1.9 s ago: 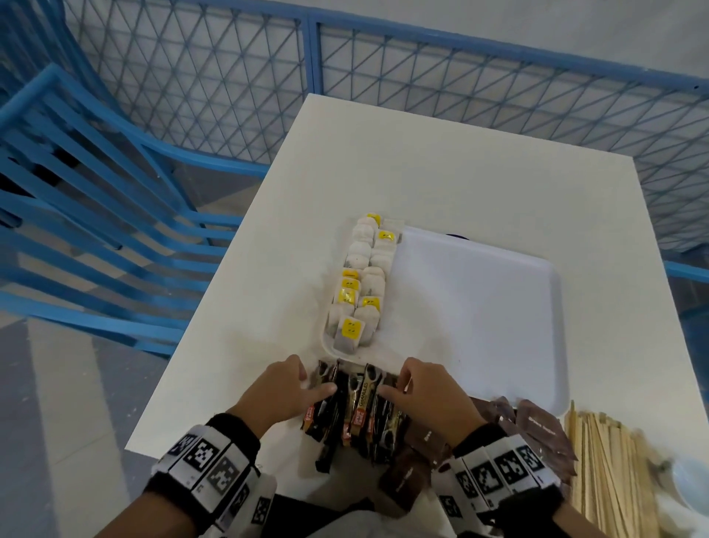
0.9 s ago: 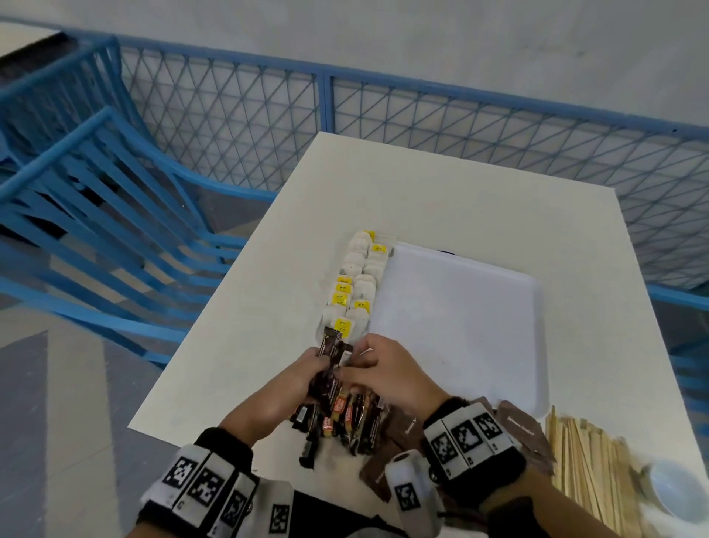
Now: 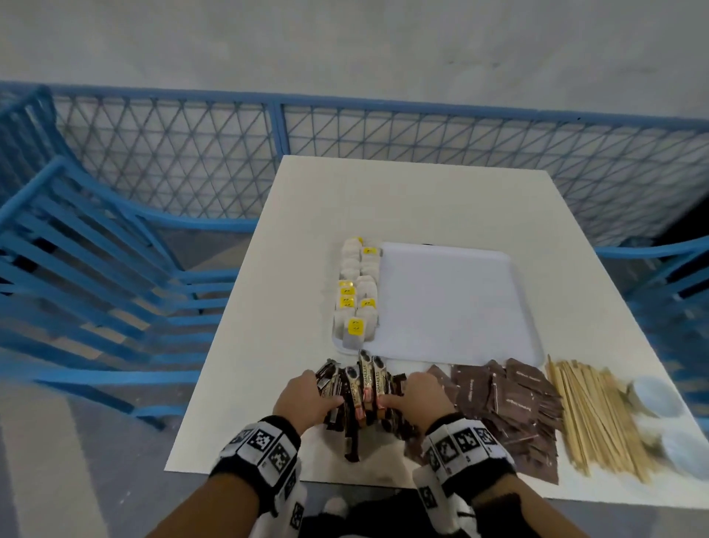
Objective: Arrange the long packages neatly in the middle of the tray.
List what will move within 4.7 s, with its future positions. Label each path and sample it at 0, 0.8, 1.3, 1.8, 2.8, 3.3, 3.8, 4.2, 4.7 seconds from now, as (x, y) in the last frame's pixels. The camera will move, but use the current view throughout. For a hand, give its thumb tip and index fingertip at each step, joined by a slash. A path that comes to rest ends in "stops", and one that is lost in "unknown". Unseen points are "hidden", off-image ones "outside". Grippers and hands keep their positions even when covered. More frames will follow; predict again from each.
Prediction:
bunch of black coffee stick packets: (359, 396) (360, 392) (358, 363) (305, 369) (338, 362) (350, 345) (354, 317) (377, 283) (403, 287)
black and gold coffee stick packet: hidden hidden hidden hidden hidden hidden (388, 321) (424, 290) (455, 270)
left hand: (342, 392)/(316, 387) (347, 372)/(338, 378) (382, 366)/(379, 351) (327, 369)/(326, 374) (350, 359)/(343, 365) (373, 337)/(374, 331) (383, 307)/(381, 308) (400, 276)/(390, 273) (429, 286)/(419, 284)
right hand: (377, 395)/(411, 400) (410, 400)/(421, 406) (362, 377)/(374, 381) (381, 373)/(389, 373) (364, 362)/(369, 364) (357, 353)/(353, 341) (385, 329)/(381, 319) (428, 301)/(422, 294) (467, 261)/(462, 264)

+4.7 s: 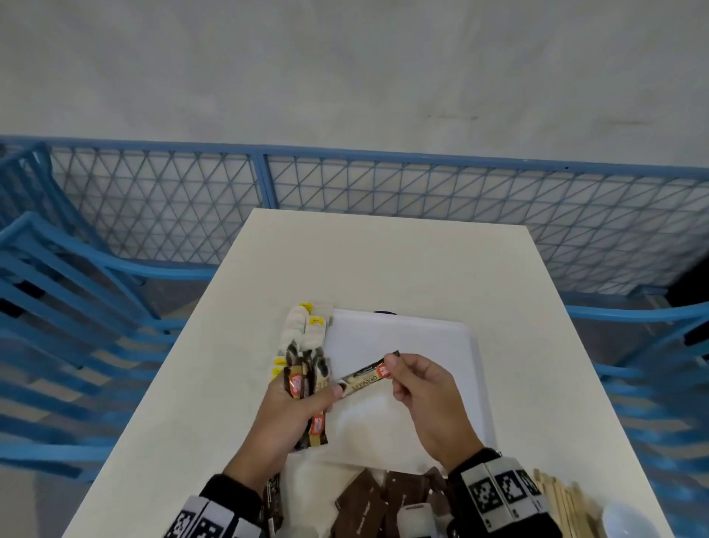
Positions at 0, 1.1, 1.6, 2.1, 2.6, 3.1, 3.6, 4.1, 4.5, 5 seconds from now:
bunch of black coffee stick packets: (307, 392) (280, 347) (278, 339) (285, 347) (285, 349) (288, 346) (287, 345) (289, 352) (285, 348) (260, 349)
black and gold coffee stick packet: (367, 375) (309, 318) (342, 304) (345, 305) (347, 307) (341, 303) (318, 282) stops
black and gold coffee stick packet: hidden hidden hidden hidden hidden hidden (298, 342) (329, 322) (328, 339) (352, 328)
left hand: (342, 389)/(333, 384) (302, 345)/(296, 338) (299, 329)/(293, 326) (305, 336)/(299, 331) (306, 339)/(301, 332) (307, 331)/(307, 330) (309, 330)/(315, 333) (316, 348)/(315, 341) (307, 353)/(305, 342) (283, 336)/(284, 336)
right hand: (386, 360)/(380, 364) (342, 349)/(338, 346) (371, 320)/(367, 320) (370, 313)/(376, 318) (380, 313)/(378, 319) (369, 309)/(372, 312) (304, 362)/(310, 352) (320, 342)/(327, 345) (340, 336)/(335, 333) (368, 330)/(374, 329)

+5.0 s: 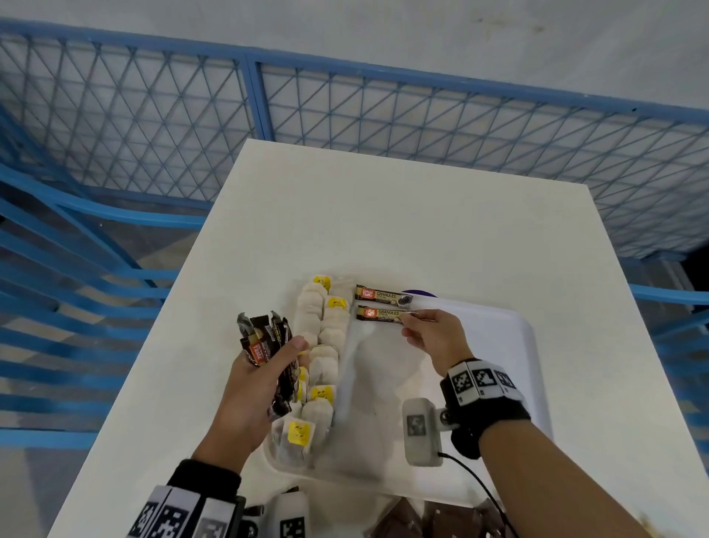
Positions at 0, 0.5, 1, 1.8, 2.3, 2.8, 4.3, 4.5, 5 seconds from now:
bunch of black coffee stick packets: (271, 355) (276, 359) (282, 359) (295, 356) (281, 360) (276, 372) (300, 389) (296, 390) (289, 391)
black and gold coffee stick packet: (383, 315) (380, 308) (365, 310) (382, 313) stops
black and gold coffee stick packet: hidden hidden hidden (324, 350) (346, 364) (382, 328) stops
black and gold coffee stick packet: hidden hidden hidden hidden hidden hidden (334, 361) (357, 373) (359, 371)
left hand: (302, 338)/(302, 336) (299, 345)/(306, 343) (307, 343)/(312, 344) (319, 340)/(328, 331) (313, 351)/(316, 342) (307, 361)/(311, 364) (319, 362)/(327, 361) (318, 359)/(328, 368) (324, 379)/(323, 372)
right hand: (403, 317)/(409, 316) (402, 304)/(413, 304) (386, 330)/(373, 301) (318, 375)/(322, 356) (361, 369)/(353, 364) (402, 329)/(406, 328) (349, 384)/(355, 382) (374, 382)/(376, 383) (370, 378)/(377, 364)

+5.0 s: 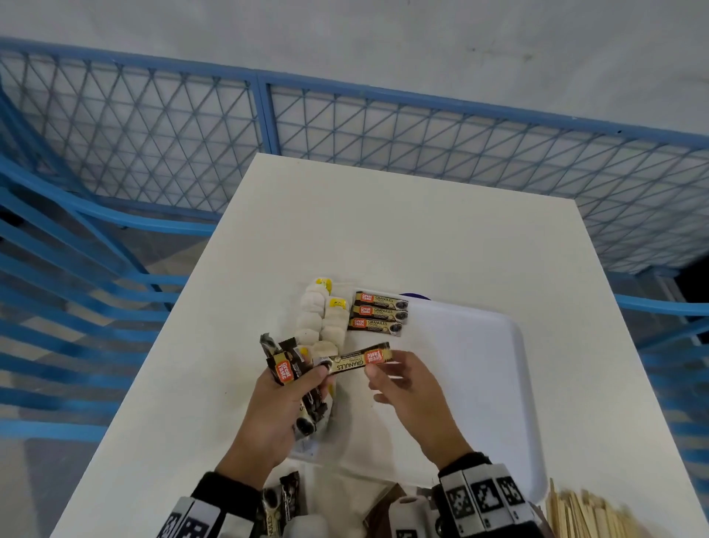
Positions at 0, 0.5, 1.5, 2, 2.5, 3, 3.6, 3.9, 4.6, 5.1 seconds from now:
bunch of black coffee stick packets: (292, 377) (296, 379) (286, 398) (295, 401) (295, 396) (285, 401) (281, 404) (278, 400) (266, 417) (280, 411)
black and gold coffee stick packet: (357, 359) (350, 364) (374, 340) stops
black and gold coffee stick packet: hidden hidden hidden hidden (322, 391) (344, 396) (345, 407) (349, 404) (370, 356) (370, 355)
left hand: (325, 368)/(324, 361) (331, 367)/(328, 370) (303, 366)/(313, 381) (315, 371)/(324, 377) (324, 373)/(332, 376) (322, 382)/(324, 384) (319, 398)/(313, 394) (315, 391)/(311, 393) (281, 393)/(284, 382) (296, 391)/(305, 375)
right hand: (367, 368)/(374, 356) (377, 371)/(356, 368) (395, 342)/(397, 344) (398, 336)/(406, 344) (334, 396)/(341, 402) (371, 395)/(362, 384) (368, 396)/(366, 407) (371, 397)/(365, 398) (388, 352)/(398, 357) (393, 350)/(409, 351)

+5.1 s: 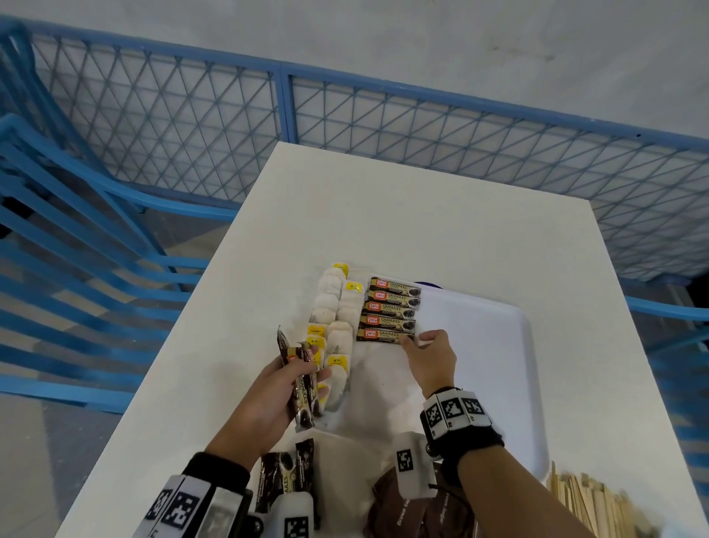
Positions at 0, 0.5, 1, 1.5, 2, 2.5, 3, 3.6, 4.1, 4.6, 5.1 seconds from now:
bunch of black coffee stick packets: (300, 379) (300, 370) (299, 373) (291, 379) (285, 382) (295, 382) (295, 382) (294, 362) hidden hidden hidden
black and gold coffee stick packet: hidden (331, 360) (357, 374) (386, 358) (383, 345) (378, 345) (369, 344) (384, 347) stops
black and gold coffee stick packet: hidden hidden hidden hidden hidden hidden hidden (339, 371) (365, 384) (390, 365) (380, 359)
black and gold coffee stick packet: hidden hidden hidden hidden hidden hidden hidden hidden (310, 368) (304, 365) (315, 391)
left hand: (315, 362)/(324, 349) (323, 356)/(334, 343) (331, 369)/(333, 375) (324, 370)/(323, 377) (305, 382)/(307, 363) (313, 379)/(320, 361) (313, 375)/(320, 360) (324, 364)/(330, 358) (334, 381)/(337, 390) (316, 374)/(321, 380) (323, 379)/(340, 381)
right hand: (405, 334)/(421, 335) (338, 376)/(343, 382) (378, 379)/(372, 381) (412, 361)/(407, 364) (405, 347)/(407, 353) (397, 343)/(396, 325) (382, 338)/(376, 315) (355, 388)/(356, 393) (392, 382)/(388, 389) (416, 374)/(409, 376) (407, 359)/(413, 367)

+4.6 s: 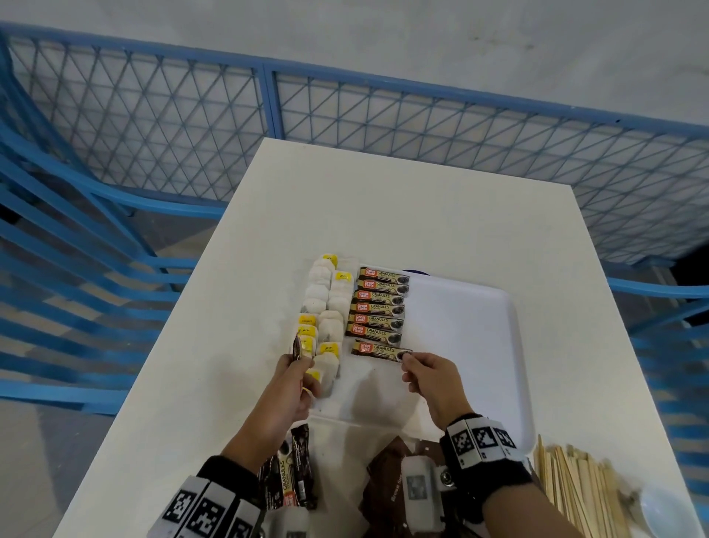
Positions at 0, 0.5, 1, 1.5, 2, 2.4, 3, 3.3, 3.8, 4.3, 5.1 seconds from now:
black and gold coffee stick packet: (296, 352) (307, 376) (344, 374) (369, 360) (371, 359) (365, 359) (373, 362) stops
small bunch of black coffee stick packets: (288, 468) (288, 468) (288, 468) (288, 468) (273, 487) (259, 501) (244, 480) (238, 488) (284, 454) (322, 450) (334, 415)
black coffee stick packet: hidden hidden hidden hidden (304, 466) (304, 466) (312, 459) (323, 431) (405, 408) (369, 416) (380, 412)
black and gold coffee stick packet: hidden hidden hidden (287, 478) (287, 478) (287, 478) (287, 478) (287, 478) (301, 455) (338, 396) (354, 394)
left hand: (308, 360)/(313, 366) (314, 365)/(331, 366) (341, 373)/(348, 366) (290, 398)/(295, 395) (282, 469)/(257, 445) (269, 467)/(258, 453) (250, 444)/(254, 442) (266, 430)/(261, 435) (311, 456)/(286, 460) (352, 377)/(355, 374) (331, 367)/(346, 361)
right hand: (406, 358)/(400, 360) (398, 344)/(404, 352) (358, 362)/(354, 356) (395, 361)/(393, 360) (397, 359)/(398, 356) (374, 368)/(375, 364) (305, 459)/(321, 464) (322, 444)/(329, 434) (389, 410)/(389, 417) (338, 422)/(343, 418) (353, 422)/(356, 438)

